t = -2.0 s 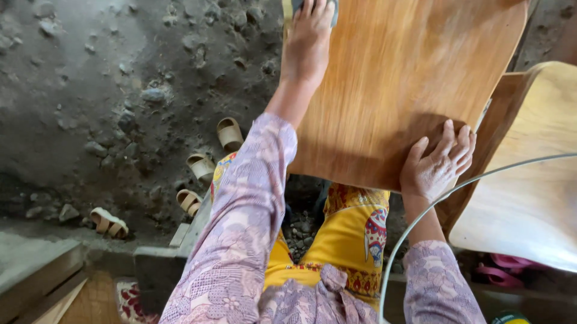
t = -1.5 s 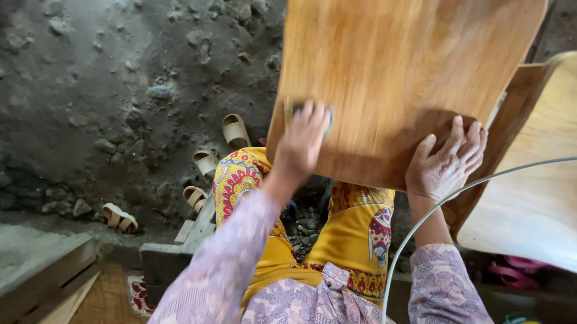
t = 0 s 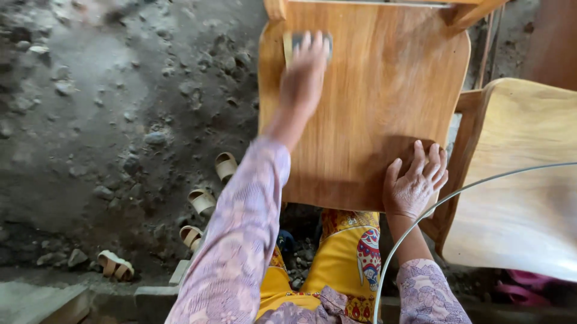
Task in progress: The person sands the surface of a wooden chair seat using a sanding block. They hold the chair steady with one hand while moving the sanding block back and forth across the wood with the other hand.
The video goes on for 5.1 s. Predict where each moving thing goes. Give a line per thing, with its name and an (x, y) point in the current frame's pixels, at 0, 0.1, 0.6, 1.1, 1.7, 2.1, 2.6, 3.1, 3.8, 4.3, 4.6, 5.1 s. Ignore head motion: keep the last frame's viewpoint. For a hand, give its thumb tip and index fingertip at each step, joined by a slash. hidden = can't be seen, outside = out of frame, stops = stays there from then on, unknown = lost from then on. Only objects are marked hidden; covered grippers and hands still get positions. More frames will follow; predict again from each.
dark gray sanding block: (307, 47) (302, 97) (316, 87) (320, 48) (317, 223) (315, 255) (349, 258) (373, 223) (376, 205) (418, 146) (398, 214) (420, 156)
left hand: (316, 67)/(322, 47) (311, 115)/(318, 93) (326, 100)/(329, 83) (335, 62)/(337, 48) (316, 230)/(317, 220) (301, 241)/(307, 239) (305, 254)/(309, 238) (286, 169)/(263, 151) (279, 161)/(254, 148) stops
right hand: (396, 163)/(418, 143) (397, 163)/(419, 143) (397, 163)/(418, 142) (398, 164)/(419, 144) (349, 239)/(359, 226) (337, 265)/(327, 253) (354, 260)/(356, 248) (366, 234)/(362, 217) (364, 214)/(365, 195) (405, 159)/(409, 140) (387, 225)/(392, 203) (407, 170)/(412, 149)

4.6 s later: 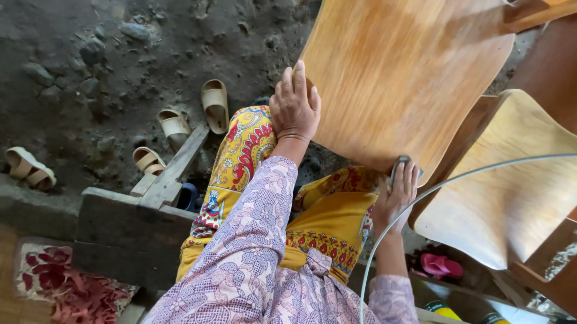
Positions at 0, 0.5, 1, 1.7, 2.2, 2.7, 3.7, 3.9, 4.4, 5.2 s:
dark gray sanding block: (406, 170) (444, 123) (432, 152) (400, 164) (404, 110) (398, 90) (409, 34) (397, 60) (375, 104) (361, 135)
right hand: (392, 178)/(402, 160) (426, 134)/(440, 115) (421, 162)/(429, 146) (381, 171)/(396, 154) (387, 122)/(399, 103) (382, 104)/(390, 85) (391, 48)/(397, 28) (377, 73)/(381, 51) (354, 119)/(360, 97) (345, 149)/(352, 128)

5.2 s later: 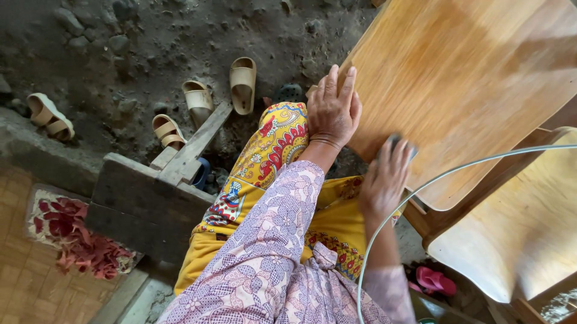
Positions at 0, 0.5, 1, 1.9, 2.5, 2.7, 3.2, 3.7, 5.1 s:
dark gray sanding block: (399, 148) (440, 101) (445, 71) (466, 95) (414, 176) (458, 138) (517, 73) (452, 158) (520, 133)
right hand: (379, 160)/(390, 139) (413, 113)/(429, 90) (415, 86)/(431, 61) (441, 107)/(462, 87) (393, 182)/(410, 166) (432, 146)/(452, 129) (498, 78)/(522, 59) (435, 167)/(447, 150) (501, 140)/(514, 123)

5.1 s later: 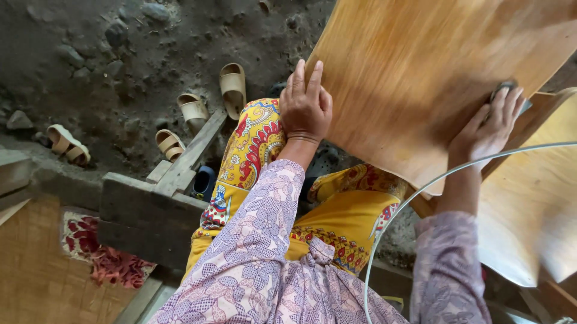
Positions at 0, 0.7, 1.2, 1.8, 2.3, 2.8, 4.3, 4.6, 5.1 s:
dark gray sanding block: (509, 98) (488, 122) (575, 26) (391, 103) (385, 60) (377, 62) (350, 100) outside outside
left hand: (319, 87)/(319, 63) (322, 88)/(321, 61) (323, 89)/(323, 62) (318, 89)/(316, 60) (295, 56)/(293, 30) (321, 84)/(312, 45) (323, 57)/(314, 34) (323, 55)/(314, 32) (323, 49)/(316, 30)
right hand: (489, 109)/(502, 89) (468, 131)/(485, 113) (540, 46)/(558, 19) (372, 116)/(378, 96) (368, 77)/(374, 53) (361, 80)/(365, 56) (335, 118)/(339, 95) (389, 15)/outside outside

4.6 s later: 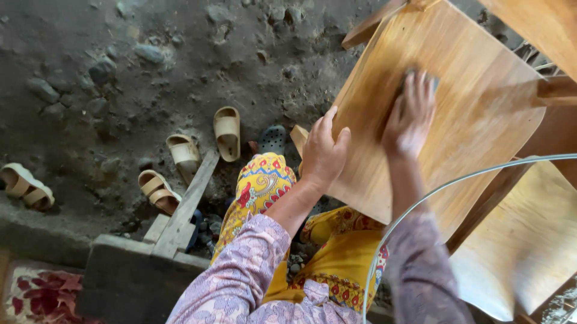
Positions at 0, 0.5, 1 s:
dark gray sanding block: (420, 83) (440, 51) (368, 145)
left hand: (346, 130)/(335, 107) (347, 126)/(337, 105) (338, 119)/(333, 103)
right hand: (403, 100)/(411, 74) (419, 71)/(430, 45) (352, 159)/(355, 139)

